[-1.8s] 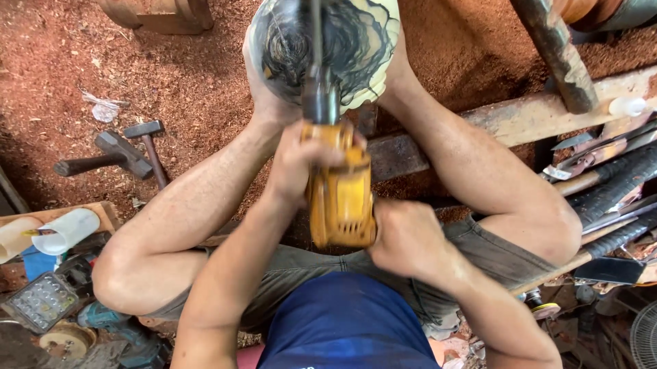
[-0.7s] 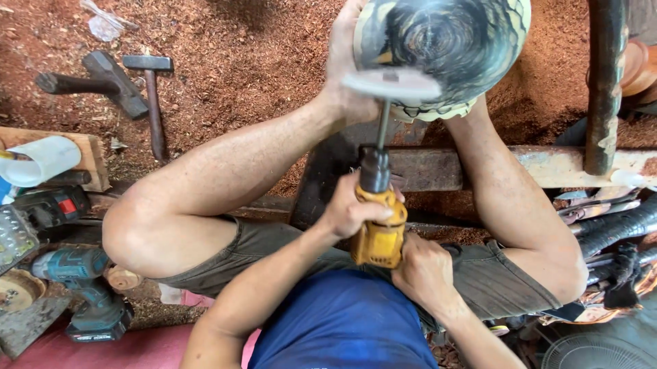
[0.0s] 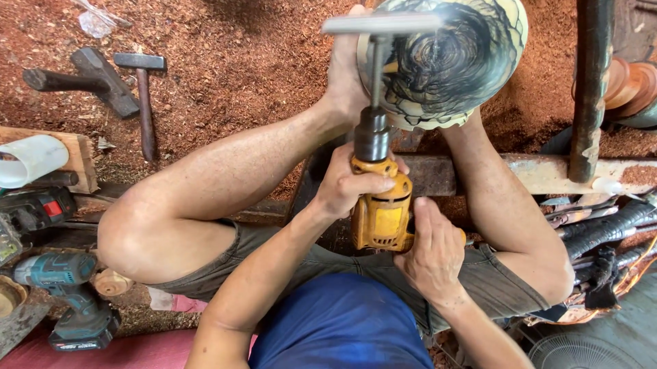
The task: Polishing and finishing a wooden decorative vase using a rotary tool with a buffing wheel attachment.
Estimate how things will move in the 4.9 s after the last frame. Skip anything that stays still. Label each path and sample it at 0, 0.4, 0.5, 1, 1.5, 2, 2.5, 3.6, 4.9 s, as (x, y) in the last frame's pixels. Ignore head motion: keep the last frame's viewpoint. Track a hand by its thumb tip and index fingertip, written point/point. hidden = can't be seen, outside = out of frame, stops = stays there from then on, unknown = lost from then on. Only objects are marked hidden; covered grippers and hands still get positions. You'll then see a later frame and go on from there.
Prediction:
yellow drill with buffing wheel: (377, 174) (387, 173) (387, 175) (383, 168) (383, 180) (380, 171) (382, 189) (380, 189) (376, 195)
left hand: (388, 183)/(395, 161) (406, 176)/(403, 160) (405, 178)/(404, 162) (398, 173)/(399, 161) (398, 182)/(401, 173) (395, 177)/(398, 165) (397, 191)/(399, 178) (388, 199)/(394, 183) (385, 199)/(393, 186)
right hand: (406, 243)/(421, 199) (400, 246)/(421, 208) (402, 248)/(419, 210) (403, 246)/(414, 205) (403, 254)/(415, 209) (405, 250)/(412, 208) (405, 253)/(412, 219) (406, 253)/(410, 225) (407, 260)/(404, 224)

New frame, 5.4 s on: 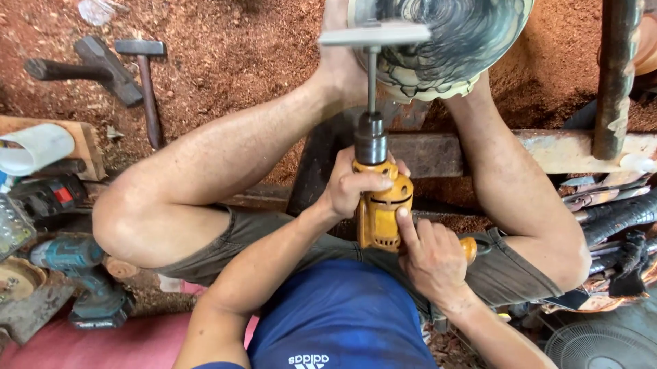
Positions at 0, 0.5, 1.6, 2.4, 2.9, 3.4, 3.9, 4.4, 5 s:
yellow drill with buffing wheel: (376, 174) (379, 179) (384, 181) (387, 187) (381, 186) (384, 180) (393, 191) (386, 190) (366, 184)
left hand: (383, 186)/(390, 170) (387, 187)/(394, 172) (395, 191)/(400, 175) (396, 195)/(405, 178) (391, 195)/(402, 176) (392, 191)/(397, 172) (403, 200)/(407, 182) (398, 198)/(404, 180) (373, 190)/(380, 175)
right hand: (409, 244)/(406, 213) (408, 240)/(408, 213) (411, 250)/(413, 216) (412, 242)/(416, 217) (411, 236)/(409, 214) (409, 226)/(410, 210) (414, 243)/(413, 218) (408, 236)/(407, 213) (401, 238)/(392, 207)

